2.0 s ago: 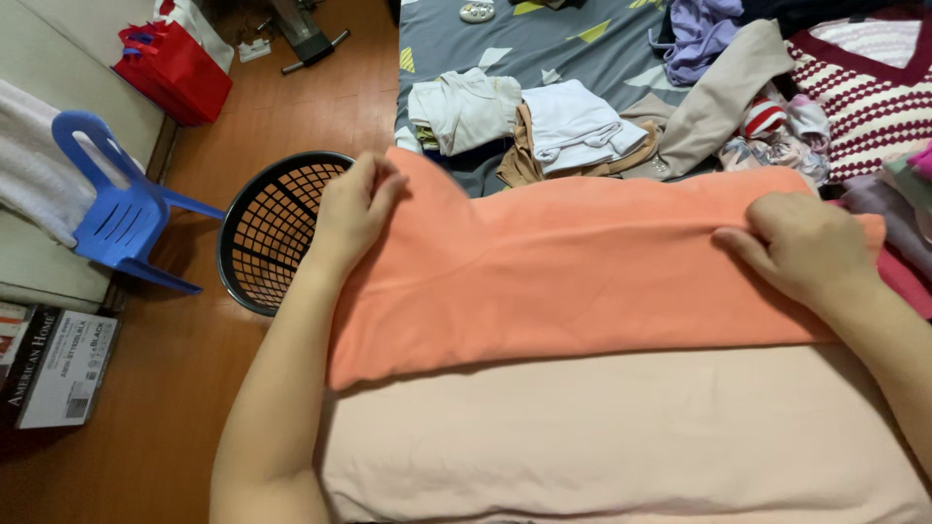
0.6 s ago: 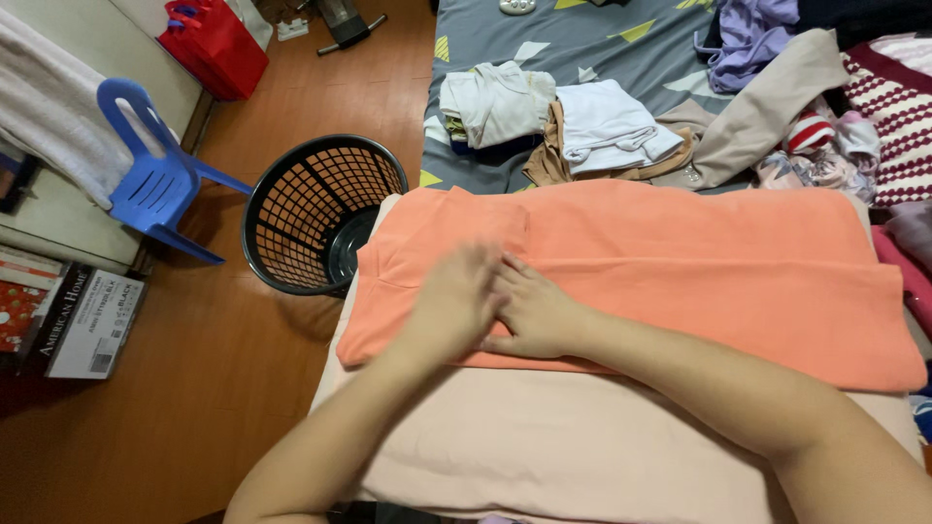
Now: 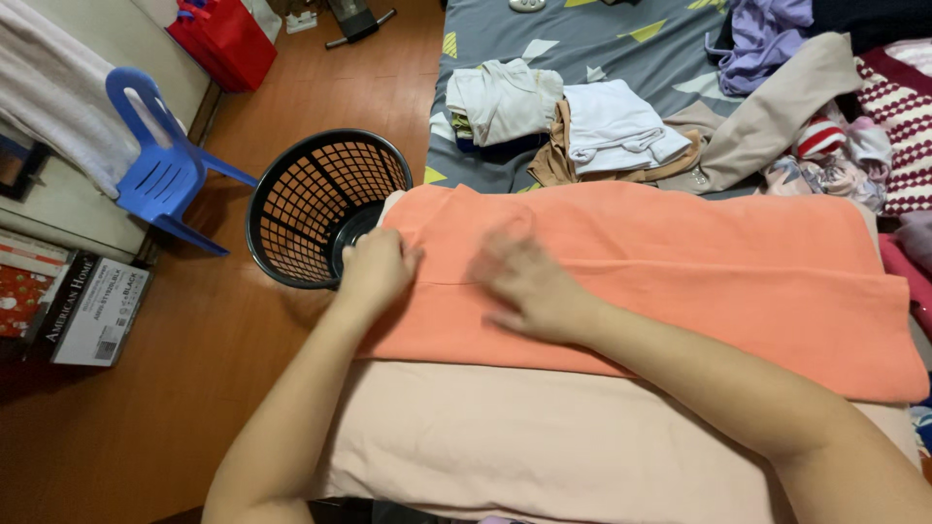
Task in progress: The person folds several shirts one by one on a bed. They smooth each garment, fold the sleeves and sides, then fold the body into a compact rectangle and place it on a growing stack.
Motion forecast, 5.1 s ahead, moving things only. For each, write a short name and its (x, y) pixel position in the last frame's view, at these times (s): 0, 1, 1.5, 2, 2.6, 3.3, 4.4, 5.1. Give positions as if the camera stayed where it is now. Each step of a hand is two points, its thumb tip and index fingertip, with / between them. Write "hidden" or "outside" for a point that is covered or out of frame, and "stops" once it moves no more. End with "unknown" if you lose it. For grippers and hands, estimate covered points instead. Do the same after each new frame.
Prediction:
coral orange T-shirt: (633, 287) (628, 284) (630, 282) (622, 287) (622, 274) (630, 258) (624, 273) (621, 282)
left hand: (421, 253)/(399, 249) (405, 282)/(408, 288) (505, 316)/(491, 255) (448, 229)/(407, 220) (468, 189)/(450, 182) (386, 170)/(397, 150) (492, 214)/(483, 187) (426, 256)/(402, 217)
right hand: (487, 323)/(472, 271) (527, 275)/(522, 265) (541, 318)/(516, 293) (722, 212)/(755, 191) (779, 150)/(801, 140) (901, 186)/(888, 172) (669, 221)/(670, 190) (713, 268)/(754, 205)

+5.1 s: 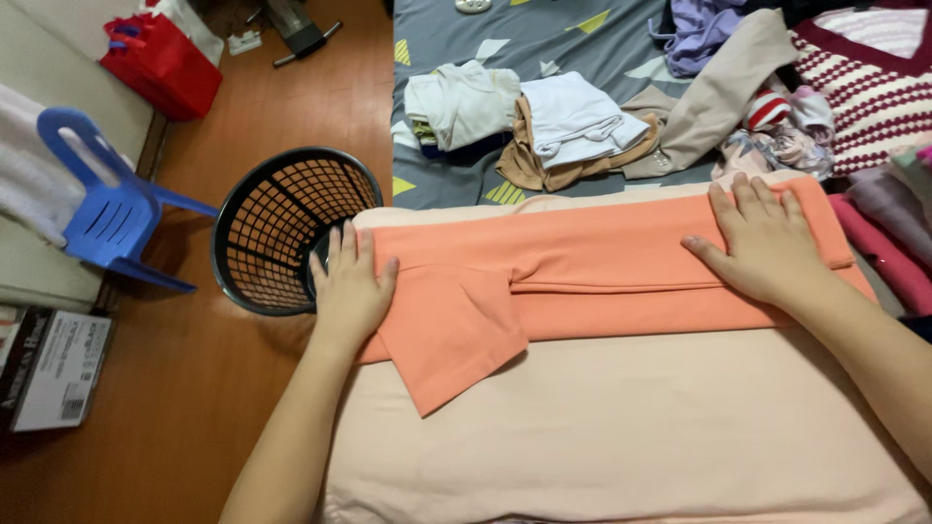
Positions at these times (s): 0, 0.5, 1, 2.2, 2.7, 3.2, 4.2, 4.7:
coral orange T-shirt: (594, 271) (593, 268) (598, 270) (630, 267) (622, 268) (537, 273) (521, 278) (528, 274)
left hand: (399, 266)/(370, 230) (412, 424)/(426, 322) (392, 260)/(383, 276) (501, 297)/(477, 231) (538, 222)/(542, 224) (488, 243)/(476, 229) (565, 264)/(525, 210) (509, 282)/(485, 227)
right hand: (680, 247)/(711, 182) (491, 324)/(467, 317) (471, 246)/(482, 234) (824, 240)/(871, 180) (677, 178)/(675, 96) (558, 249)/(559, 202) (539, 294)/(529, 236) (591, 264)/(595, 216)

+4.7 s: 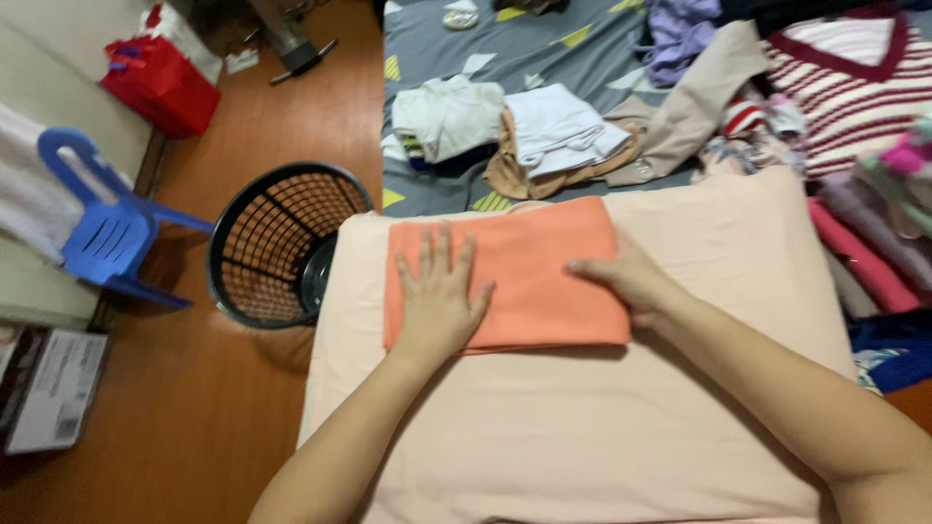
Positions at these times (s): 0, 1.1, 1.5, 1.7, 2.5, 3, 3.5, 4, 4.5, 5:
coral orange T-shirt: (510, 279) outside outside outside (895, 422) stops
white sleeveless top: (561, 130) (561, 130) (561, 130) (561, 130) (561, 130) (561, 130) (546, 112) (564, 164) (585, 132) (548, 254)
left hand: (493, 288)/(468, 236) outside (898, 384)/(874, 321) outside (505, 129)/(475, 109) (504, 171)/(475, 162) (514, 157)/(494, 144) (553, 177)/(556, 151) (347, 168)/(324, 174) (477, 259)/(453, 218)
right hand: (571, 269)/(574, 223) outside (839, 449)/(860, 432) outside (895, 113)/outside (547, 142)/(558, 150) (561, 110)/(562, 107) (552, 164)/(549, 140) (756, 110)/(785, 74) (597, 256)/(592, 210)

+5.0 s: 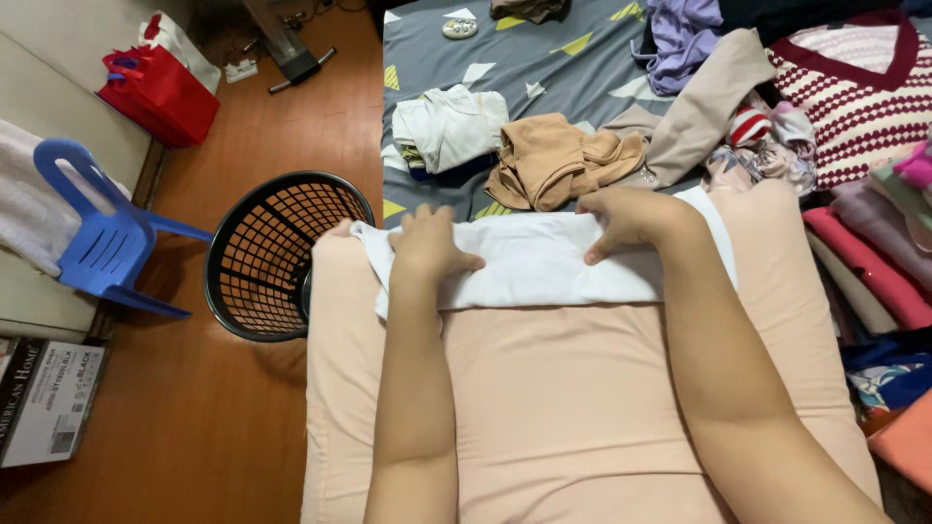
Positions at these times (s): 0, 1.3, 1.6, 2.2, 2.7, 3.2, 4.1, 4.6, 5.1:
white sleeveless top: (546, 262) (569, 297) (561, 249) (566, 271) (564, 188) (561, 308) (560, 298) (570, 296) (552, 258)
left hand: (474, 268)/(450, 227) (403, 218)/(398, 211) (375, 201)/(353, 186) (372, 304)/(373, 275) (239, 213)/(246, 215) (333, 267)/(310, 249) (457, 229)/(437, 188) (401, 304)/(372, 265) (437, 305)/(434, 300)
right hand: (595, 264)/(590, 218) (675, 160)/(682, 142) (689, 153)/(712, 111) (733, 354)/(692, 300) (671, 247)/(669, 223) (738, 230)/(750, 210) (628, 221)/(637, 175) (699, 255)/(712, 207) (765, 246)/(734, 223)

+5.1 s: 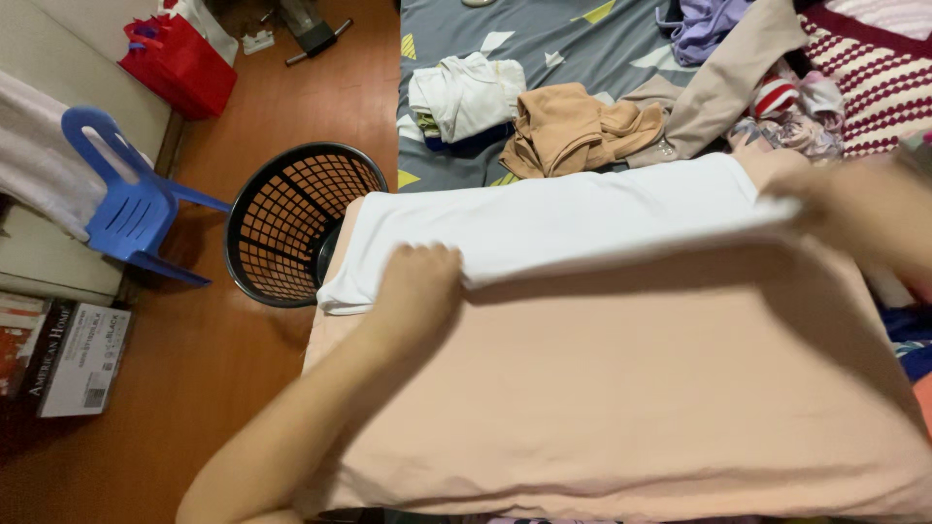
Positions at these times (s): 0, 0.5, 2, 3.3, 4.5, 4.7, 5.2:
white sleeveless top: (568, 226) (634, 117) (583, 247) (578, 220) (575, 128) (587, 114) (585, 252)
left hand: (449, 273)/(447, 267) (390, 170)/(388, 155) (372, 167)/(370, 170) (433, 232)/(422, 224) (366, 130)/(382, 125) (316, 106)/(339, 91) (454, 277)/(443, 236)
right hand: (796, 214)/(763, 190) (808, 146)/(781, 122) (729, 110)/(736, 94) (722, 181)/(719, 190) (801, 75)/(765, 59) (826, 103)/(819, 64) (756, 268)/(751, 213)

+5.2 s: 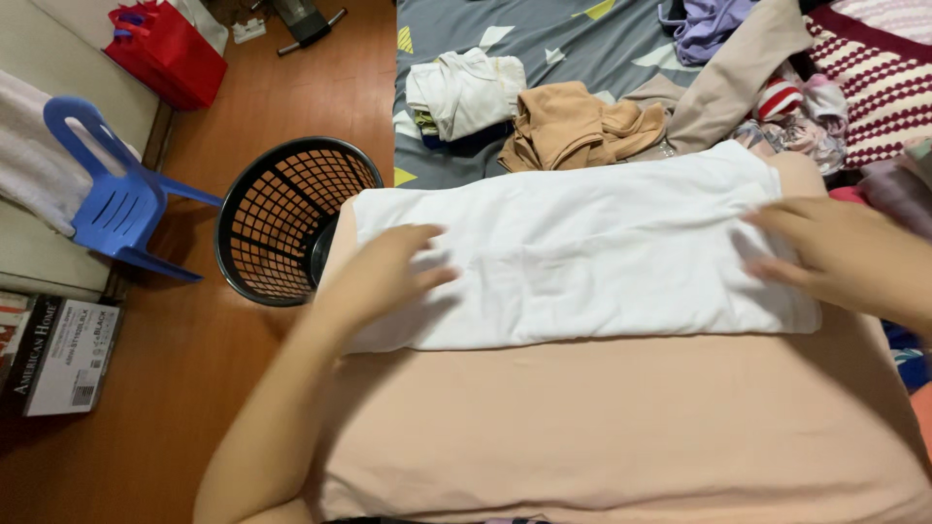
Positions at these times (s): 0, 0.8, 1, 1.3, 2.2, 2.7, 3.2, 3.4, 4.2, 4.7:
left hand: (450, 279)/(439, 236) (484, 275)/(472, 262) (469, 282)/(444, 285) (441, 288)/(410, 285) (562, 329)/(561, 269) (393, 270)/(351, 234) (492, 195)/(468, 197) (505, 179)/(494, 175) (458, 278)/(469, 258) (342, 249)/(341, 253)
right hand: (754, 273)/(750, 218) (798, 254)/(792, 225) (771, 255)/(797, 215) (759, 271)/(799, 211) (594, 365)/(588, 283) (739, 242)/(784, 184) (694, 165)/(706, 137) (709, 132)/(714, 117) (750, 298)/(750, 249) (714, 313)/(718, 231)

